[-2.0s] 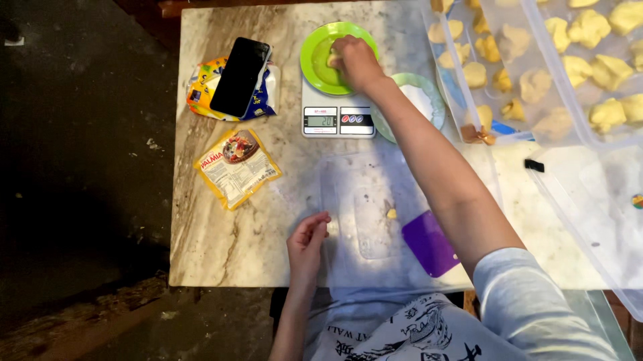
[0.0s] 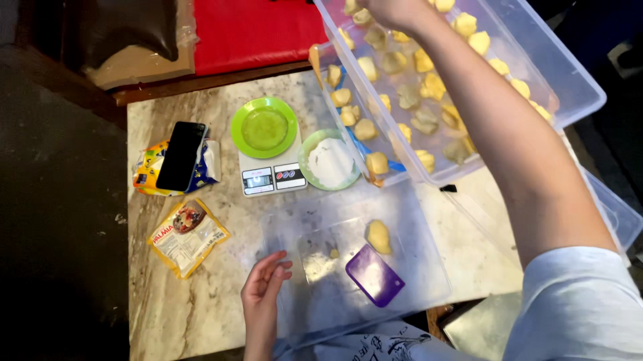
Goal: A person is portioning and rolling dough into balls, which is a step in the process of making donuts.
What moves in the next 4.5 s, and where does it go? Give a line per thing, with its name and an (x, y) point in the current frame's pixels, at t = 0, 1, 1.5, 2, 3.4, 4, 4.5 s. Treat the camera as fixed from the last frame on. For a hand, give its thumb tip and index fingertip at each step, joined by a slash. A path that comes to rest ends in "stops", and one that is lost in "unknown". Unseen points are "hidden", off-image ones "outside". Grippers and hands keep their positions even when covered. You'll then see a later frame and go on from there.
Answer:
purple dough scraper: (375, 275) (375, 275) (375, 275) (375, 275) (366, 238) (389, 265) (381, 283)
oval yellow dough piece: hidden hidden hidden hidden (373, 251) (361, 267) (267, 125)
left hand: (280, 268)/(280, 255) (276, 269)/(276, 256) (274, 270)/(275, 256) (286, 269)/(287, 257) (382, 292)/(369, 272) (369, 274)/(357, 255) (261, 133)/(267, 120)
right hand: outside/(375, 6) (376, 39)/(361, 44) (381, 36)/(350, 35) unknown

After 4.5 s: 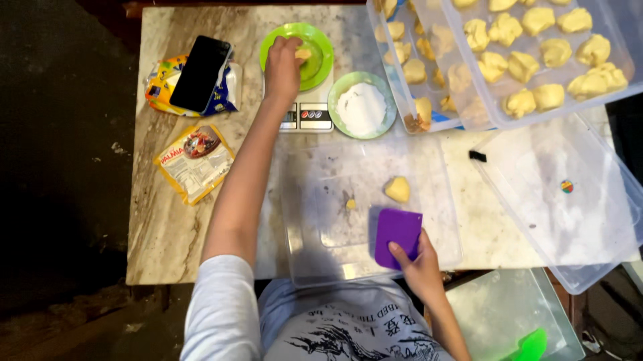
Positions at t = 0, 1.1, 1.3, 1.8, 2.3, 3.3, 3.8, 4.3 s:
purple dough scraper: (398, 238) (450, 234) (409, 240) (373, 216) (353, 195) (382, 233) (378, 237) (402, 228)
left hand: (293, 63)/(302, 48) (329, 215)/(323, 194) (348, 213)/(344, 197) (354, 214)/(354, 206) (347, 212)/(350, 210) (310, 95)/(312, 91) (290, 60)/(302, 47) (336, 197)/(342, 188)
right hand: (391, 243)/(402, 223) (458, 234)/(462, 225) (419, 234)/(424, 225) (374, 218)/(388, 187) (359, 209)/(363, 178) (384, 231)/(400, 207) (379, 235)/(393, 211) (407, 225)/(422, 206)

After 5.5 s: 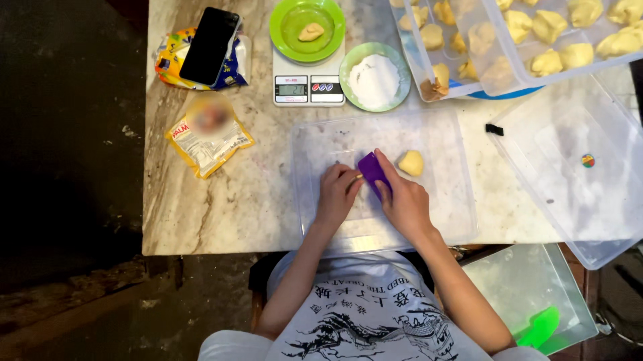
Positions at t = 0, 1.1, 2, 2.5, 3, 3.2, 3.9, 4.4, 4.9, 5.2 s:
purple dough scraper: (373, 172) (384, 204) (384, 204) (384, 204) (384, 204) (384, 204) (392, 200) (384, 205) (404, 191) (408, 184)
yellow dough lump: (411, 162) (411, 162) (411, 162) (411, 162) (411, 162) (411, 162) (411, 162) (414, 165) (370, 168) (376, 184)
oval yellow dough piece: (310, 32) (310, 32) (307, 4) (336, 149) (448, 177) (451, 146) (428, 123) stops
left hand: (363, 180)/(360, 175) (310, 171)/(313, 158) (299, 167)/(303, 158) (320, 155)/(316, 144) (361, 180)/(365, 161) (349, 189)/(349, 171) (409, 174)/(411, 158) (418, 175)/(417, 160) (384, 178)/(377, 143) (386, 199)/(376, 159)
right hand: (380, 184)/(377, 152) (332, 60)/(326, 53) outside/(313, 3) (352, 147)/(342, 128) (452, 171)/(455, 158) (460, 137)/(463, 132) (371, 215)/(398, 191) (366, 215)/(407, 181) (388, 199)/(419, 184) (412, 186)/(420, 178)

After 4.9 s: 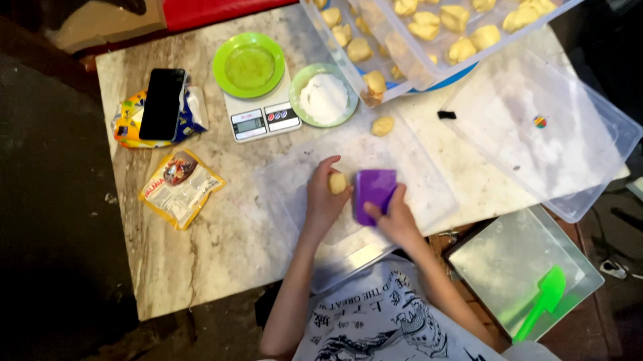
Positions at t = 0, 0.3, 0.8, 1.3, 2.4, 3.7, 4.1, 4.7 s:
purple dough scraper: (375, 196) (376, 188) (351, 182) (342, 185) (393, 178) (397, 177) (392, 188) (363, 192)
yellow dough lump: (338, 183) (347, 195) (342, 198) (343, 205) (341, 202) (341, 200) (345, 206) (343, 197)
yellow dough piece: hidden hidden hidden hidden (347, 163) (254, 67) stops
left hand: (352, 188)/(337, 158) (360, 208)/(341, 172) (350, 206)/(343, 186) (347, 210)/(344, 194) (352, 170)/(347, 159) (343, 195)/(340, 170) (352, 214)/(352, 196) (348, 203)/(347, 186)
right hand: (360, 208)/(386, 186) (378, 190)/(385, 181) (357, 190)/(364, 184) (354, 207)/(350, 188) (389, 175)/(398, 168) (404, 168)/(401, 168) (398, 182)/(394, 182) (364, 198)/(374, 165)

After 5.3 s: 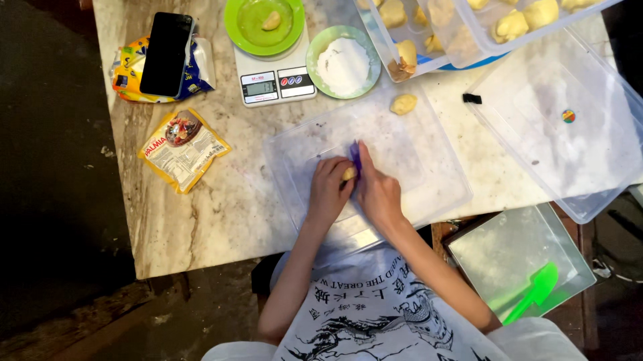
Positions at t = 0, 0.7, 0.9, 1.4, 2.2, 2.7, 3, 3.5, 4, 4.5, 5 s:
purple dough scraper: (356, 158) (407, 171) (400, 174) (399, 174) (393, 171) (395, 168) (375, 175) (359, 173) (358, 160) (408, 161) (401, 163)
yellow dough lump: (349, 173) (346, 172) (345, 172) (345, 172) (352, 179) (354, 173) (353, 172) (345, 174) (343, 173) (356, 166) (361, 163)
small dough scrap: hidden (362, 143) (286, 40) hidden hidden hidden hidden hidden hidden hidden hidden
left hand: (352, 181)/(353, 166) (363, 149)/(364, 142) (283, 50)/(284, 39) (265, 10)/(263, 2) (361, 189)/(362, 171) (361, 187)/(361, 168) (356, 180)/(359, 171) (352, 183)/(355, 175) (346, 181)/(349, 174) (366, 172)/(357, 153) (364, 171)/(365, 153)
right hand: (362, 178)/(360, 146) (408, 172)/(425, 148) (401, 174)/(418, 150) (400, 173)/(416, 151) (391, 172)/(415, 149) (395, 169)/(417, 148) (376, 179)/(390, 146) (363, 183)/(367, 152) (364, 171)/(368, 141) (408, 158)/(421, 140) (402, 162)/(417, 142)

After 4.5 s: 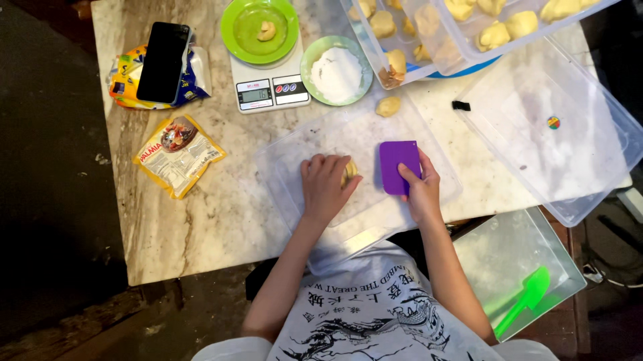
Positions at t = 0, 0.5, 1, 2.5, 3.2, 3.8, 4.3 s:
purple dough scraper: (400, 166) (393, 169) (358, 166) (393, 162) (402, 163) (394, 168) (393, 169)
small dough sliver: hidden hidden hidden (361, 163) (361, 163) (363, 169) (344, 133)
left hand: (358, 178)/(350, 159) (357, 177)/(357, 159) (353, 178)/(351, 173) (236, 39)/(259, 8) (296, 161)/(296, 143) (362, 177)/(362, 159) (342, 138)/(347, 125)
right hand: (400, 164)/(412, 146) (394, 168)/(408, 148) (368, 176)/(358, 152) (394, 163)/(406, 137) (405, 163)/(419, 142) (397, 167)/(411, 147) (394, 167)/(407, 149)

